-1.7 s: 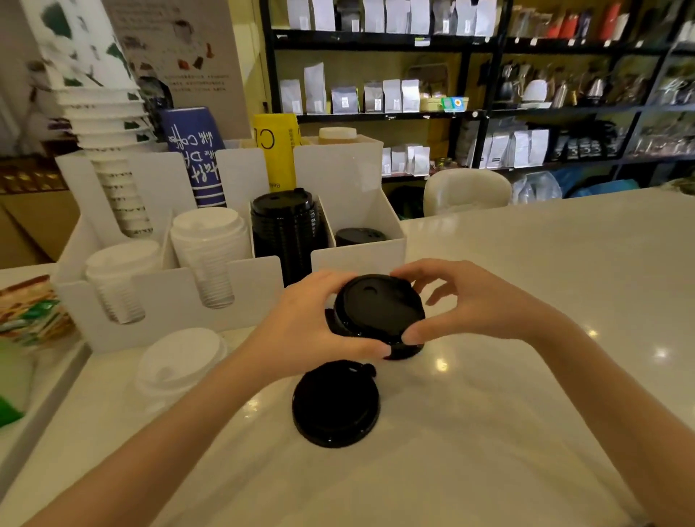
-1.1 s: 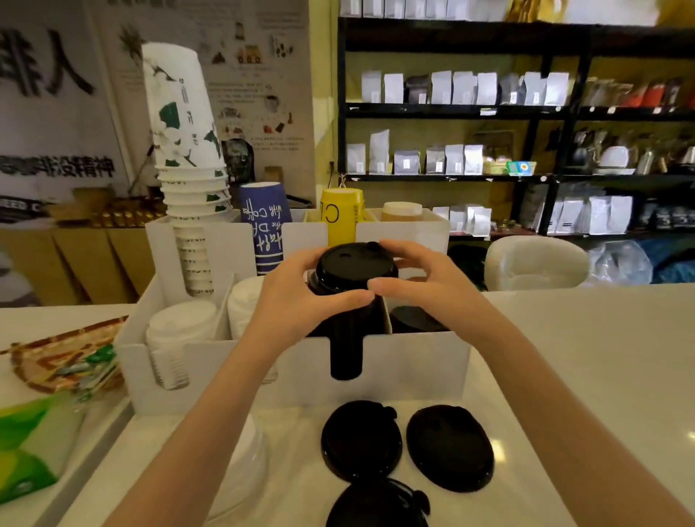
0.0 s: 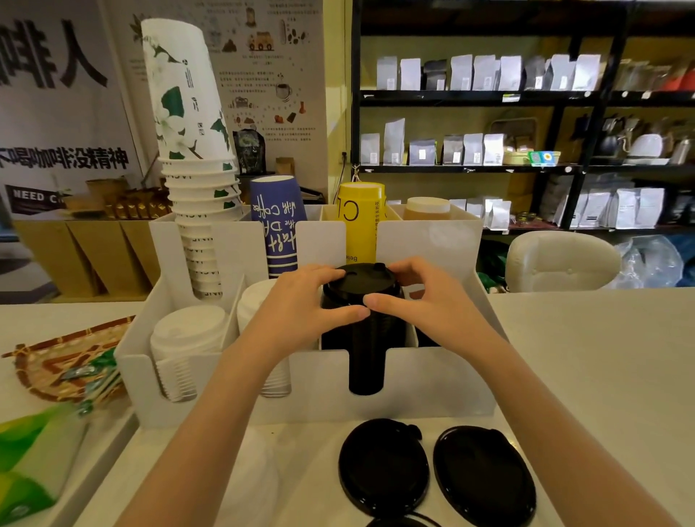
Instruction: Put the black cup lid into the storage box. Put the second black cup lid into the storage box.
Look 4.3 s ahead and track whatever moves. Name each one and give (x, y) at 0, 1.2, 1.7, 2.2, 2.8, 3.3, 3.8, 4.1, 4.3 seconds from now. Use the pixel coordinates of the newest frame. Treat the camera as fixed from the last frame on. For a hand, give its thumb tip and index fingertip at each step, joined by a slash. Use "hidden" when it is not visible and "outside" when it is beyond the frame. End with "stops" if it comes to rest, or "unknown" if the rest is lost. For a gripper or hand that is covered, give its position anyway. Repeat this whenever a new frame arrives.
black cup lid: (483, 475) (494, 479) (487, 427) (392, 285) (360, 271) stops
left hand: (371, 306)/(351, 261) outside/(487, 453) (520, 482)/(502, 385) (404, 316)/(392, 257) (357, 293)/(348, 260) (357, 294)/(354, 262) (384, 335)/(390, 300) (379, 435)/(384, 385) (370, 495)/(379, 435)
right hand: (368, 293)/(381, 263) outside/(480, 426) (505, 468)/(484, 390) (411, 299)/(407, 259) (369, 286)/(381, 242) (370, 291)/(381, 253) (424, 364)/(418, 341) (411, 467)/(401, 404) (406, 487)/(395, 413)

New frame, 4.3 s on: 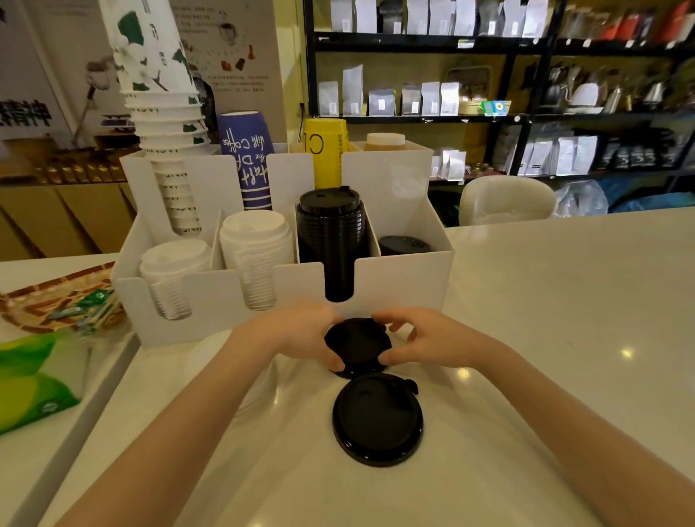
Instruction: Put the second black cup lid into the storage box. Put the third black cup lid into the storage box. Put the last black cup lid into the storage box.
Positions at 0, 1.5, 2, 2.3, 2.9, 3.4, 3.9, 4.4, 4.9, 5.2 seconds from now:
black cup lid: (357, 346) (328, 182) (328, 192) (330, 193) (327, 201) (327, 201) (327, 201) hidden hidden hidden
black cup lid: (377, 418) (377, 418) (377, 418) (377, 418) (377, 418) (383, 405) (376, 342) (354, 218) (346, 175) (331, 173)
left hand: (347, 365)/(352, 329) (322, 200)/(309, 166) (319, 197)/(312, 177) (320, 197)/(315, 178) (389, 350)/(384, 292) (398, 465)/(386, 383) (396, 388)/(385, 313) (378, 238)/(352, 184) (360, 179)/(340, 141) (346, 176)/(325, 144)
right hand: (375, 355)/(365, 311) (343, 196)/(347, 166) (341, 202)/(346, 182) (343, 205)/(348, 178) (390, 360)/(379, 317) (399, 452)/(384, 374) (395, 372)/(382, 312) (374, 227)/(367, 178) (372, 168)/(362, 133) (353, 168)/(345, 135)

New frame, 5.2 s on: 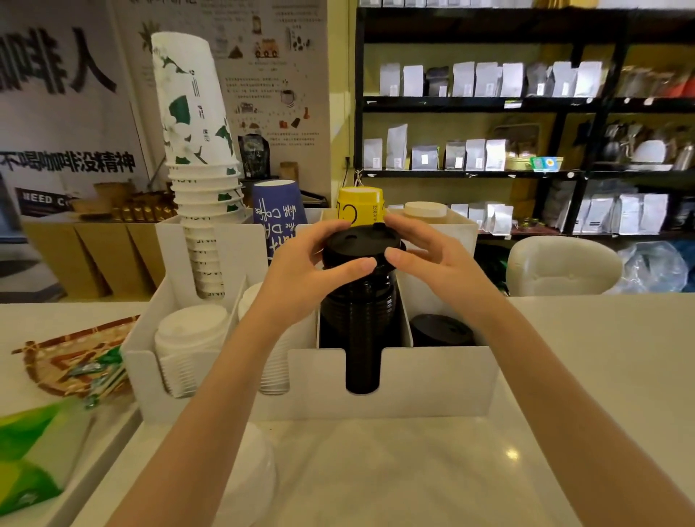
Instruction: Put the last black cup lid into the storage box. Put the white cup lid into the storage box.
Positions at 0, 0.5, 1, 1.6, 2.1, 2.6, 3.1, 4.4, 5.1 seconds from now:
black cup lid: (363, 247) (358, 265) (358, 265) (355, 267) (362, 267) (359, 269) (360, 269) (348, 275) (348, 275)
stack of white cup lids: (247, 478) (247, 478) (247, 478) (247, 478) (247, 478) (247, 478) (247, 478) (247, 478) (222, 481)
left hand: (375, 263)/(356, 221) (362, 268)/(356, 244) (372, 277)/(349, 239) (372, 285)/(354, 250) (371, 299)/(360, 246) (373, 289)/(366, 248) (374, 286)/(365, 250) (257, 266)/(278, 263) outside/(204, 418)
right hand: (385, 250)/(379, 212) (377, 264)/(371, 241) (376, 267)/(372, 243) (377, 266)/(378, 238) (386, 270)/(383, 252) (376, 275)/(377, 248) (375, 279)/(369, 257) (349, 282)/(341, 254) outside/(235, 424)

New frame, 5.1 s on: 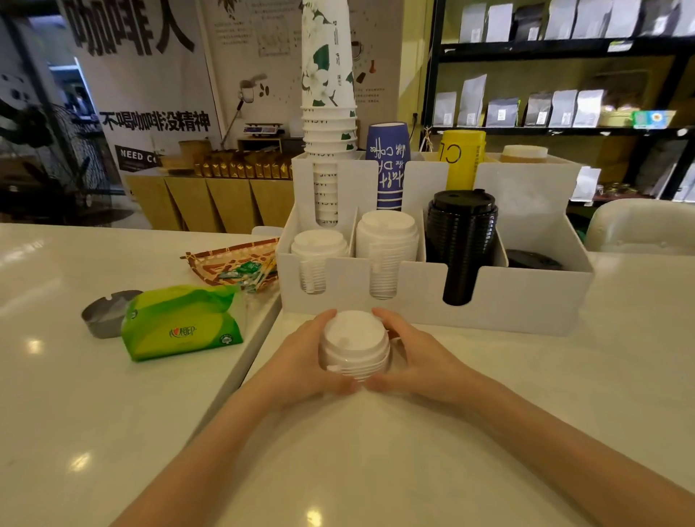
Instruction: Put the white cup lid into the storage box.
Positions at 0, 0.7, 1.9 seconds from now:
stack of white cup lids: (355, 344) (332, 250) (318, 239)
left hand: (363, 386)/(337, 304) (339, 269)/(313, 202) (326, 246)/(312, 210)
right hand: (360, 385)/(365, 307) (345, 267)/(346, 208) (328, 247)/(331, 223)

